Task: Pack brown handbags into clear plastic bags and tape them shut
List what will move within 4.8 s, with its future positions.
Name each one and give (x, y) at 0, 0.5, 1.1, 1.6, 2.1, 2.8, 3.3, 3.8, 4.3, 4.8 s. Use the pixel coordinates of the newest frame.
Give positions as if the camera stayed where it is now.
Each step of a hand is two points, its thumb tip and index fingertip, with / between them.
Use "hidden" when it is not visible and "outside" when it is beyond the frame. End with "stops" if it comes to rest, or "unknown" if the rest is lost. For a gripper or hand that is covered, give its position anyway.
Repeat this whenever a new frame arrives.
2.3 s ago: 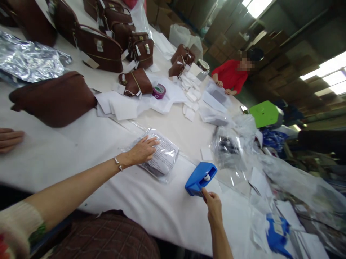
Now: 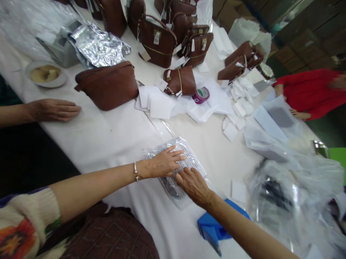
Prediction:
left hand: (174, 170)/(176, 168) (175, 170)/(177, 168) (158, 158)/(156, 151) (165, 152)/(157, 150) (165, 153)/(157, 150) (163, 151)/(157, 149) (160, 151)/(156, 150) stops
right hand: (177, 179)/(177, 178) (189, 166)/(193, 159) (180, 161)/(182, 160) (209, 195)/(214, 196) (230, 239)/(231, 250) (204, 255)/outside (168, 161)/(167, 157) (166, 156)/(168, 146) (172, 151)/(170, 147) (165, 162)/(175, 147)

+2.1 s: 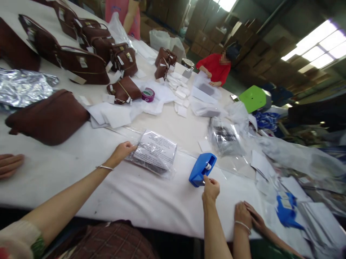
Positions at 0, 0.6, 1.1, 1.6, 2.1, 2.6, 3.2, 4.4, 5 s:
left hand: (138, 147)/(131, 150) (137, 148)/(132, 150) (135, 150)/(131, 151) (134, 150)/(130, 151) (134, 150)/(131, 151) (134, 150)/(130, 152) (135, 158)/(139, 153) (142, 158)/(141, 160) (141, 153)/(142, 152)
right hand: (206, 173)/(211, 179) (196, 192)/(202, 196) (144, 152)/(141, 150) (142, 151)/(140, 143) (142, 142)/(139, 141) (138, 150)/(143, 138) (143, 152)/(151, 141) (142, 146)/(150, 139) (170, 162)/(176, 157)

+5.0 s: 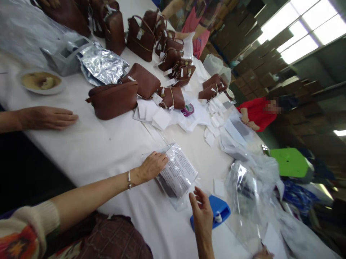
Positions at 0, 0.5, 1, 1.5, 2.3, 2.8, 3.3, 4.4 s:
left hand: (164, 165)/(166, 164) (175, 189)/(176, 186) (181, 181)/(178, 179) (180, 176)/(179, 173) stops
right hand: (191, 194)/(195, 189) (170, 217)/(190, 197) (192, 196)/(187, 198) (191, 187)/(184, 191) (215, 225)/(209, 228) (219, 242)/(215, 243) (202, 235)/(200, 244) (197, 160)/(202, 155)

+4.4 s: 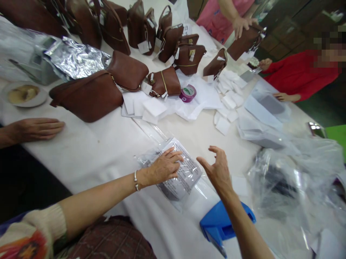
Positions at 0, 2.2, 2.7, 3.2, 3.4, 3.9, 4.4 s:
left hand: (178, 174)/(177, 171) (163, 156)/(163, 146) (163, 156)/(163, 146) (160, 153)/(160, 147) stops
right hand: (196, 157)/(204, 150) (209, 253)/(210, 258) (157, 177)/(158, 182) (158, 162)/(159, 157) (160, 163)/(161, 154) (168, 157)/(172, 147) (158, 143)/(165, 133)

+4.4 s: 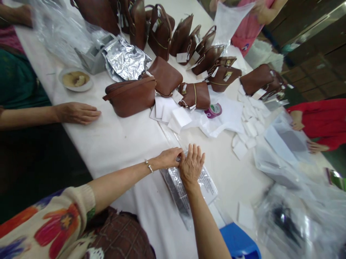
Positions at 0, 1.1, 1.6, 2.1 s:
wrapped handbag in clear printed plastic bag: (190, 186) (186, 183) (180, 197) (175, 211)
left hand: (179, 164)/(181, 159) (177, 150)/(174, 164) (197, 163)/(199, 192) (181, 185)/(186, 177)
right hand: (180, 154)/(188, 145) (217, 209)/(214, 202) unknown

